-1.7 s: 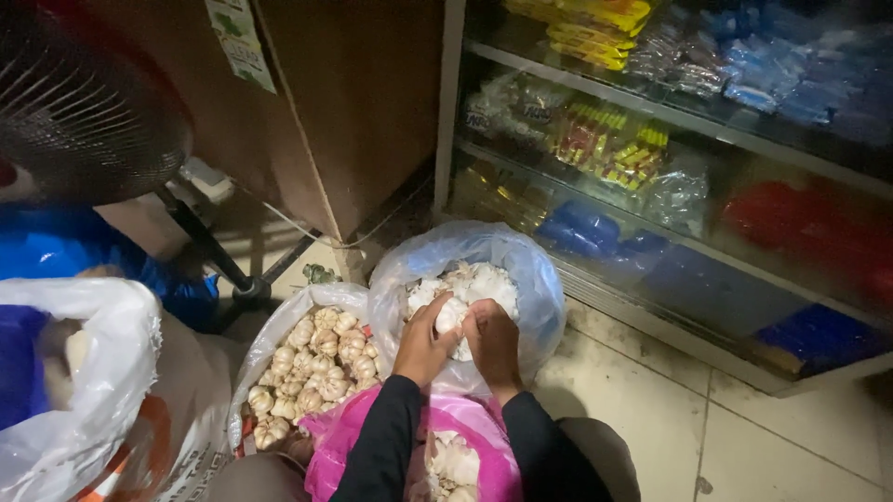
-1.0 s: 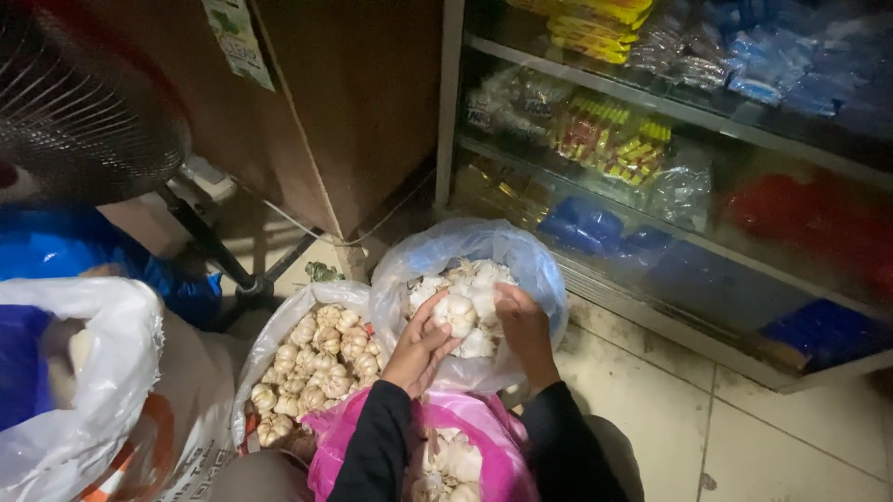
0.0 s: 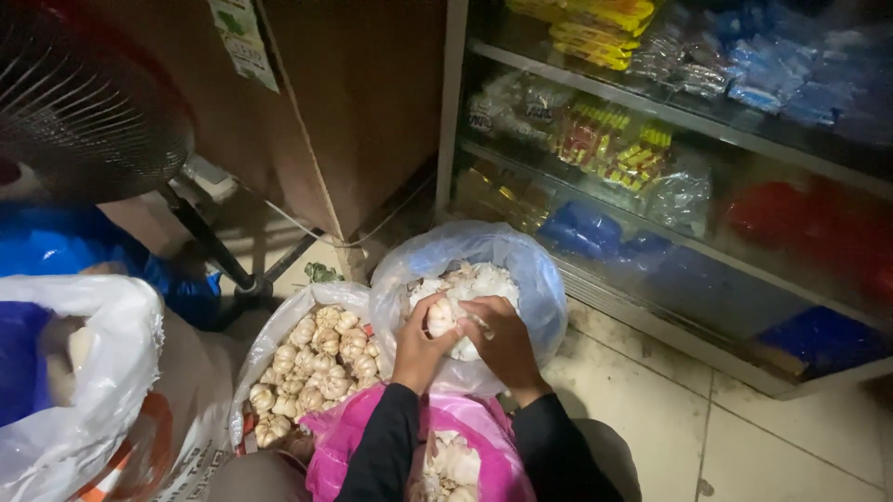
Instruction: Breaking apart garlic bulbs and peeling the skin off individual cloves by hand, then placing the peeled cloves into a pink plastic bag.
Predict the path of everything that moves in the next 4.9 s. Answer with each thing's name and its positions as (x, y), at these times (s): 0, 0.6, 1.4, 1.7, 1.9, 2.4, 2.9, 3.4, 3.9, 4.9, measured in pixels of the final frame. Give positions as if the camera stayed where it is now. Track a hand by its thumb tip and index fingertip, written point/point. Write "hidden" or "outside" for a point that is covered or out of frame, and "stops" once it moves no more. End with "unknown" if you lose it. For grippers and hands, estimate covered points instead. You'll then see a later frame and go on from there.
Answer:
left hand: (465, 331)/(443, 294) (465, 338)/(450, 296) (464, 333)/(452, 299) (464, 338)/(457, 301) (461, 336)/(454, 302) (460, 331)/(446, 299) (460, 332)/(449, 300) (464, 333)/(455, 298) (460, 330)/(451, 300) (465, 339)/(457, 309)
right hand: (463, 319)/(459, 302) (467, 318)/(466, 315) (465, 319)/(469, 308) (474, 309)/(478, 315) (491, 301)/(493, 304) (466, 318)/(470, 307) (473, 312)/(473, 310) (492, 300)/(493, 301) (470, 318)/(466, 309) (468, 313)/(464, 317)

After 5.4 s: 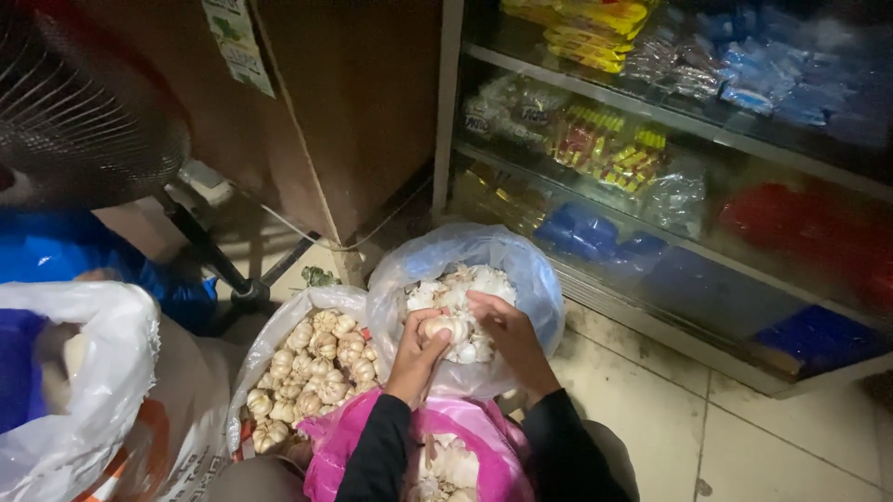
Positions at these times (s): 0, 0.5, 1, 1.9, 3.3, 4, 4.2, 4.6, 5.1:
left hand: (451, 329)/(440, 312) (445, 325)/(451, 319) (444, 322)/(445, 318) (453, 330)/(440, 310) (460, 349)/(454, 316) (455, 344)/(444, 320) stops
right hand: (475, 314)/(468, 302) (461, 321)/(459, 324) (468, 320)/(471, 306) (465, 329)/(459, 320) (463, 332)/(467, 334) (462, 330)/(459, 328) (465, 332)/(459, 327) (461, 326)/(464, 330) (468, 323)/(464, 308)

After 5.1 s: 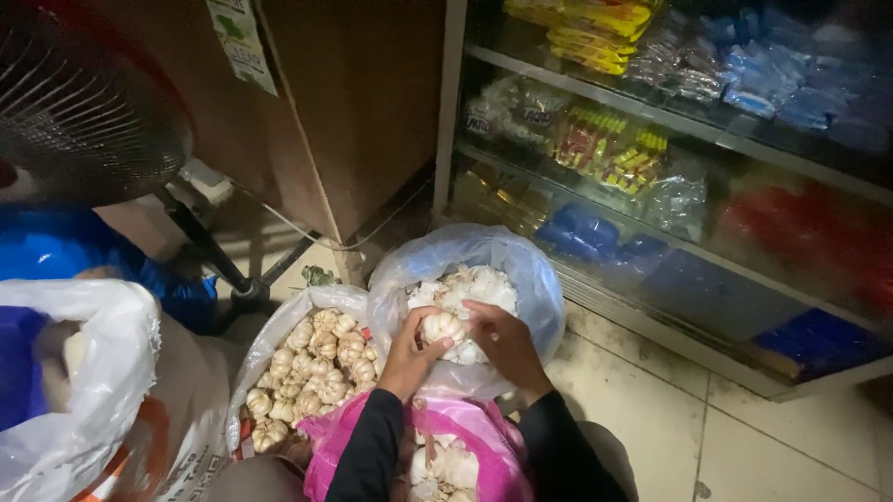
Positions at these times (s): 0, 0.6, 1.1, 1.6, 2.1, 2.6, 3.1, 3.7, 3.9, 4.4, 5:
left hand: (452, 337)/(440, 309) (455, 343)/(441, 309) (455, 342)/(446, 303) (453, 348)/(454, 309) (449, 351)/(450, 319) (446, 342)/(456, 308) (468, 346)/(454, 304) (463, 351)/(451, 306) stops
right hand: (468, 322)/(464, 306) (478, 316)/(467, 305) (460, 330)/(457, 321) (461, 329)/(457, 322) (465, 326)/(463, 326) (465, 325)/(461, 314) (482, 316)/(473, 327) (458, 327)/(455, 325) (480, 319)/(470, 317) (459, 323)/(455, 325) (458, 334)/(454, 328)

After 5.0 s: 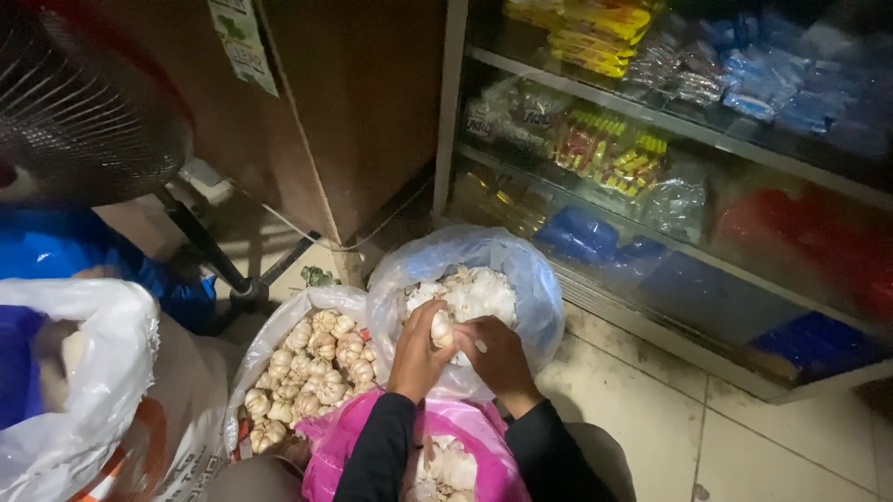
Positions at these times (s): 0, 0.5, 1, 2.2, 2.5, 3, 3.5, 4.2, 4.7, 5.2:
right hand: (457, 336)/(453, 330) (462, 334)/(464, 333) (460, 334)/(459, 327) (459, 335)/(458, 323) (460, 332)/(458, 327) (468, 326)/(467, 326) (465, 332)/(462, 321) (454, 337)/(457, 322) (459, 336)/(460, 333) (469, 324)/(468, 320)

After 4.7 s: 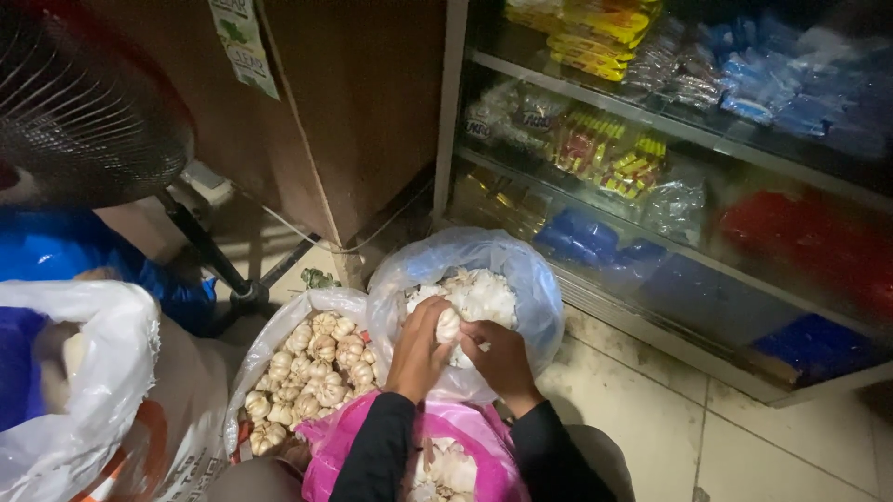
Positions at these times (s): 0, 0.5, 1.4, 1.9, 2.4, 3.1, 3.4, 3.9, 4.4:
right hand: (458, 336)/(459, 333) (468, 324)/(467, 320) (462, 329)/(461, 325) (455, 334)/(458, 320) (457, 333)/(457, 326) (467, 328)/(464, 331) (470, 323)/(466, 311) (457, 333)/(457, 327) (467, 327)/(462, 324)

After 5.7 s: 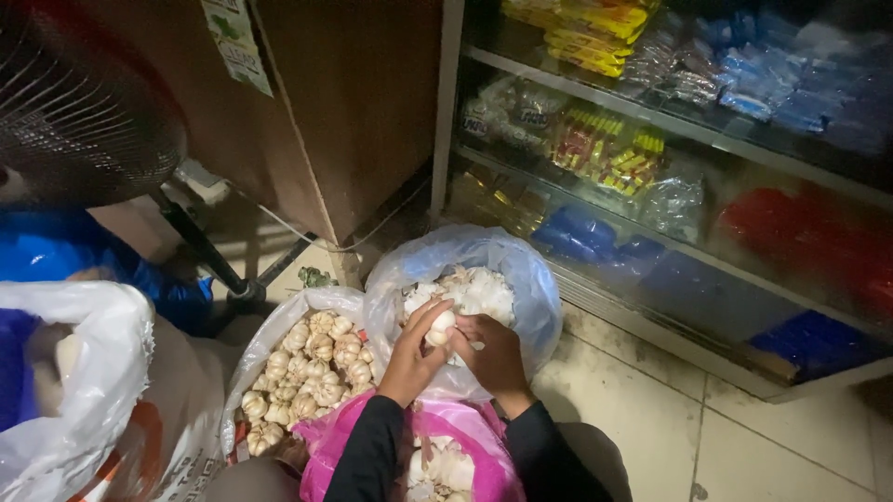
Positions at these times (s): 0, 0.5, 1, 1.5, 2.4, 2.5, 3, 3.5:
right hand: (451, 335)/(456, 320) (452, 337)/(458, 323) (454, 335)/(460, 320) (453, 333)/(456, 318) (461, 328)/(456, 318) (466, 324)/(461, 319) (456, 319)/(453, 308) (464, 321)/(456, 320)

